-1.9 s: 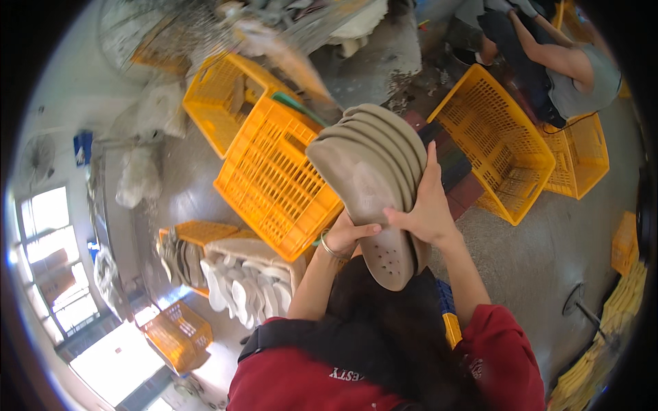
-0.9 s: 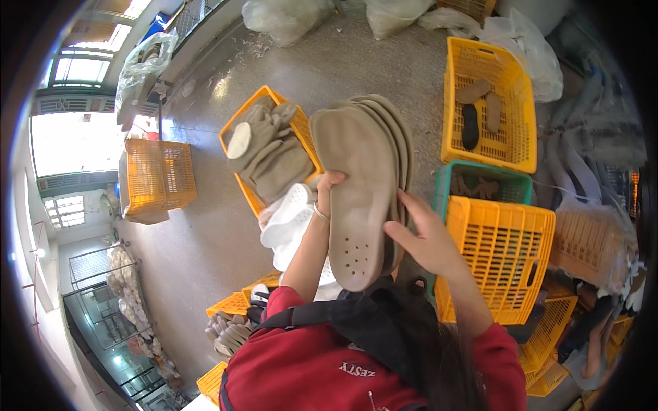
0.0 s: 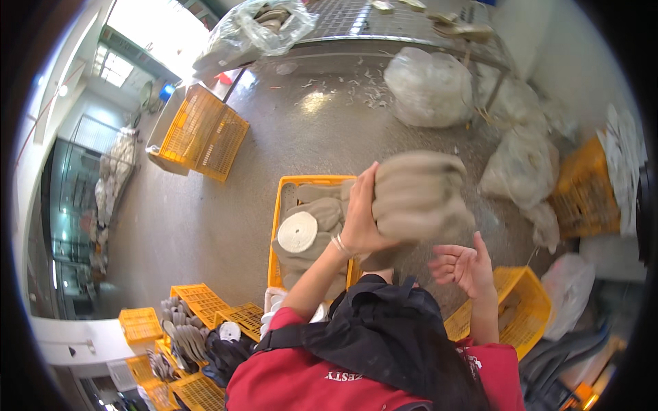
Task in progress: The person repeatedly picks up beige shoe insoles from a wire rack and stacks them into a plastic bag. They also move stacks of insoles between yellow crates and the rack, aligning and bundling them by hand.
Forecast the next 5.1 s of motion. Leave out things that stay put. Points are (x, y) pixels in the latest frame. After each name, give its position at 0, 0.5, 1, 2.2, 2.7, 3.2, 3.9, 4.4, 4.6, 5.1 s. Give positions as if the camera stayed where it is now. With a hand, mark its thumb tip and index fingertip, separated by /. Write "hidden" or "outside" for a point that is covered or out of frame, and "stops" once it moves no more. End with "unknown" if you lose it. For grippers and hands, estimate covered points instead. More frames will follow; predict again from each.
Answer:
stack of beige insoles: (419, 197) (338, 64) (316, 10) hidden hidden hidden hidden hidden hidden hidden
beige insole: hidden (381, 4) (381, 4) (375, 2) (367, 2) outside outside (315, 13) (320, 12) (324, 9)
beige insole: hidden outside outside outside outside outside (329, 1) (324, 1) (327, 6) (332, 19)
beige insole: hidden outside outside outside outside outside (336, 3) (330, 16) (332, 17) (338, 17)
beige insole: hidden hidden outside outside outside outside outside (336, 25) (339, 23) (346, 16)
beige insole: hidden outside outside outside outside outside outside outside outside (354, 12)
left hand: (403, 232)/(383, 168) (338, 78)/(343, 63) (279, 31)/(259, 22) (347, 15)/(348, 15) (367, 9)/(367, 12) outside/(343, 4) (324, 2)/(331, 3) (314, 16)/(317, 25) (312, 15)/(312, 24) (331, 14)/(329, 20)
right hand: (473, 230)/(434, 246) (370, 59)/(361, 73) (331, 9)/(330, 6) (374, 17)/(396, 12) (404, 1)/(411, 5) outside outside outside outside (353, 6)/(355, 10)

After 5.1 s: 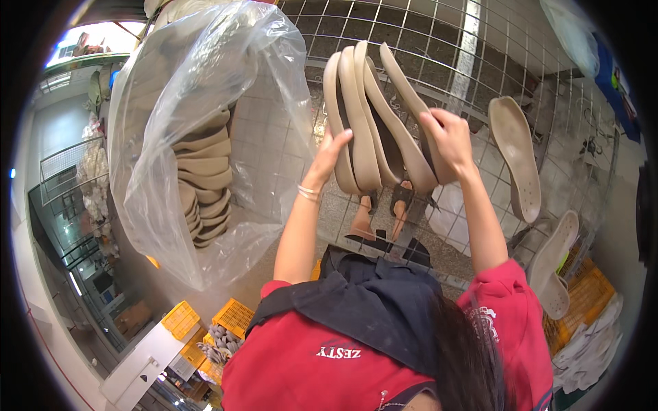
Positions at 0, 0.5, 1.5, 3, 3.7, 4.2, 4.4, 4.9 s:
clear plastic bag of insoles: (206, 144) (206, 144) (211, 136) (214, 126) (199, 114) stops
beige insole: (337, 123) (361, 176) (421, 84) hidden hidden hidden hidden hidden
beige insole: (516, 157) (516, 157) (516, 157) (516, 157) (516, 157) (516, 157) (506, 146) (452, 157)
beige insole: (356, 121) (376, 167) (454, 68) hidden hidden hidden hidden hidden
beige insole: (370, 115) (388, 159) (487, 85) hidden hidden hidden hidden hidden
beige insole: (394, 125) (401, 156) (517, 106) hidden hidden hidden hidden hidden
beige insole: (416, 108) (432, 186) (547, 105) hidden hidden hidden hidden hidden
beige insole: outside outside outside outside (385, 10) (369, 91) (386, 131) (424, 128)
beige insole: outside outside outside outside (464, 17) (398, 105) (402, 150) (430, 134)
left hand: (356, 133)/(345, 115) (376, 212)/(368, 184) (312, 158)/(315, 149) (228, 56)/(238, 28) outside (327, 77)/(351, 80) (351, 125)/(358, 119) (434, 176)/(406, 120)
right hand: (421, 118)/(422, 121) (375, 191)/(422, 148) (527, 126)/(493, 89) (506, 49)/(507, 41) outside (466, 163)/(481, 130) (497, 188)/(516, 164) (418, 201)/(424, 184)

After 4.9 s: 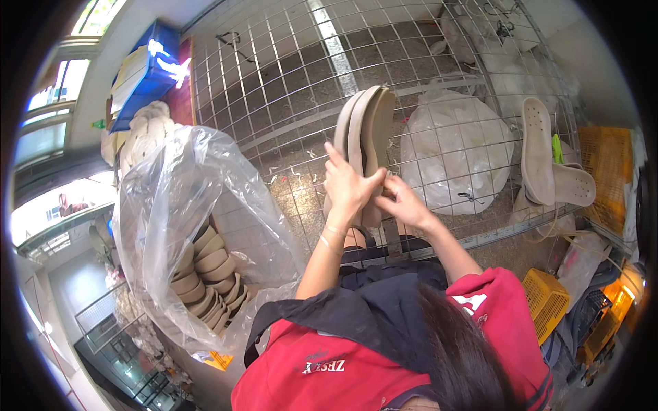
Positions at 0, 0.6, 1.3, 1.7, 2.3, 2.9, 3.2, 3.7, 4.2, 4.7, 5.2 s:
clear plastic bag of insoles: (200, 236) (200, 236) (200, 236) (200, 236) (200, 236) (200, 260) (176, 269) (201, 230) (201, 230) hidden hidden
beige insole: (378, 144) (313, 152) (348, 190) (342, 186) (341, 182) (225, 244) (143, 229) hidden hidden hidden hidden
beige insole: (343, 139) (291, 187) (319, 212) (319, 213) (319, 211) (240, 268) (149, 247) hidden hidden hidden hidden
beige insole: (359, 139) (301, 175) (332, 201) (329, 201) (328, 197) (244, 242) (145, 238) hidden hidden hidden hidden
beige insole: (569, 185) (569, 185) (569, 185) (569, 185) (569, 185) (569, 185) (569, 185) (569, 185) (538, 156) (563, 312) (514, 393)
beige insole: (537, 150) (537, 150) (537, 150) (537, 150) (537, 150) (537, 150) (537, 150) (537, 150) (544, 177) (545, 307) (500, 381)
beige insole: hidden hidden hidden hidden hidden hidden hidden hidden (548, 191) (546, 330) (494, 396)
left hand: (375, 169)/(324, 144) (288, 168)/(296, 153) (320, 209)/(321, 200) (341, 220)/(327, 199) (313, 195)/(292, 186) (149, 263)/(128, 255) (118, 256)/(106, 243) (216, 239)/(203, 220) (510, 154)/(505, 142) (535, 332)/(552, 308) (499, 395)/(511, 383)
right hand: (378, 198)/(376, 181) (336, 145)/(329, 145) (348, 199)/(359, 162) (369, 245)/(370, 207) (369, 242)/(365, 208) (275, 266)/(263, 232) (164, 236)/(145, 226) (482, 198)/(488, 189) (546, 199)/(544, 200) (534, 322)/(541, 311) (495, 384)/(499, 381)

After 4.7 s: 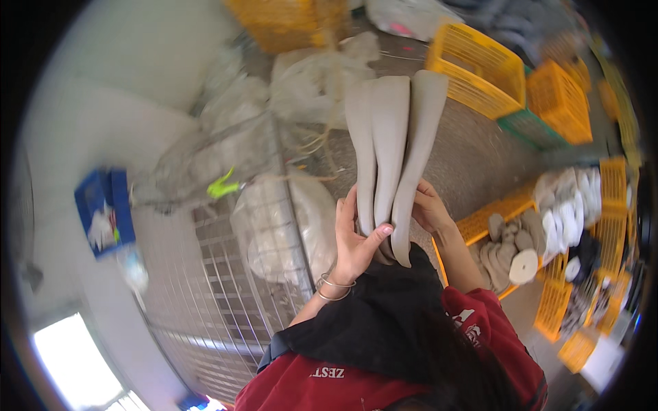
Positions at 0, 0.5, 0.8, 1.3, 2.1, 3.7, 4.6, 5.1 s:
beige insole: (362, 159) (569, 132) (587, 114) (608, 125) (618, 114) (577, 54) (575, 54) (580, 64)
beige insole: (389, 159) (554, 148) (576, 127) (602, 137) (608, 122) (570, 57) (566, 58) (573, 71)
beige insole: (417, 159) (562, 161) (581, 140) (603, 146) (610, 127) (570, 56) (566, 56) (569, 67)
left hand: (394, 222)/(362, 182) (557, 168)/(543, 140) (577, 139)/(566, 116) (594, 120)/(590, 129) (599, 118)/(599, 121) (563, 55)/(563, 55) (561, 59)/(562, 57) (568, 75)/(565, 73)
right hand: (404, 188)/(392, 170) (544, 165)/(542, 153) (575, 136)/(573, 135) (608, 141)/(600, 139) (617, 135)/(616, 130) (577, 63)/(573, 55) (575, 65)/(569, 53) (581, 72)/(575, 67)

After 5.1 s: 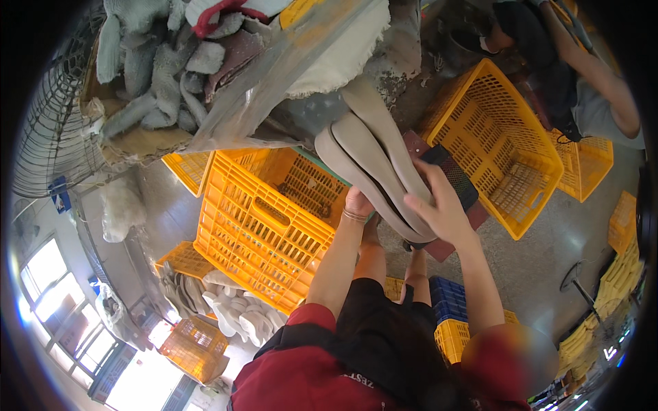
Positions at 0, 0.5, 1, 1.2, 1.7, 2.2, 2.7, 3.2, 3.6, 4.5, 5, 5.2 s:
beige insole: (365, 187) (362, 175) (358, 178) (357, 186) (392, 163) (365, 185) (372, 177) (375, 162) (368, 158) (334, 194) (322, 235) (323, 232)
beige insole: (379, 175) (373, 163) (369, 166) (378, 173) (422, 164) (396, 172) (398, 165) (390, 156) (385, 147) (377, 143) (374, 136) (372, 136)
beige insole: (393, 152) (384, 145) (383, 148) (399, 154) (445, 169) (417, 157) (416, 161) (404, 150) (406, 141) (402, 136) (388, 128) (390, 126)
left hand: (358, 176)/(380, 159) (346, 153)/(368, 140) (353, 153)/(375, 139) (362, 186)/(371, 155) (407, 212)/(382, 168) (367, 184)/(360, 164) (365, 143)/(359, 133) (360, 108)/(370, 105) (360, 108)/(366, 101) (315, 190)/(311, 173) (296, 230)/(296, 212) (293, 227)/(297, 207)
right hand: (406, 203)/(415, 165) (379, 158)/(392, 151) (396, 186)/(402, 174) (416, 204)/(416, 175) (396, 201)/(442, 148) (400, 161)/(415, 126) (379, 163)/(415, 103) (365, 114)/(381, 63) (373, 128)/(401, 79) (382, 117)/(406, 96) (365, 99)/(393, 81) (368, 103)/(401, 82)

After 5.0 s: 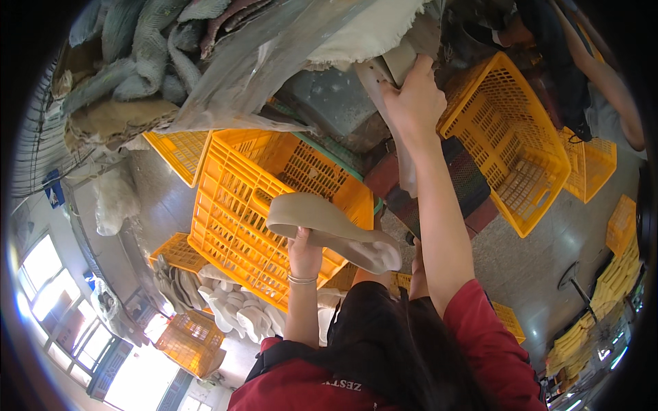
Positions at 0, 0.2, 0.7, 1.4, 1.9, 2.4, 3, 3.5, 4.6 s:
beige insole: (331, 231) (333, 228) (375, 179) (361, 216) (359, 247) (346, 246) (374, 199) (382, 208) (394, 195)
beige insole: (394, 123) (393, 123) (381, 130) (377, 184) (375, 210) (360, 212) (380, 162) (395, 183) (415, 195)
beige insole: (409, 115) (413, 113) (417, 122) (402, 163) (405, 133) (390, 123) (413, 147) (417, 169) (438, 189)
left hand: (302, 226)/(302, 205) (300, 222)/(303, 200) (358, 176)/(357, 148) (339, 196)/(338, 178) (341, 227)/(338, 209) (321, 229)/(320, 212) (351, 175)/(346, 154) (351, 157)/(371, 145) (391, 168)/(414, 159)
right hand: (385, 82)/(417, 64) (390, 86)/(427, 66) (394, 141)/(428, 99) (396, 133)/(404, 115) (369, 69)/(380, 68) (390, 84)/(406, 77) (406, 133)/(411, 118) (397, 192)/(419, 137) (430, 244)/(447, 180)

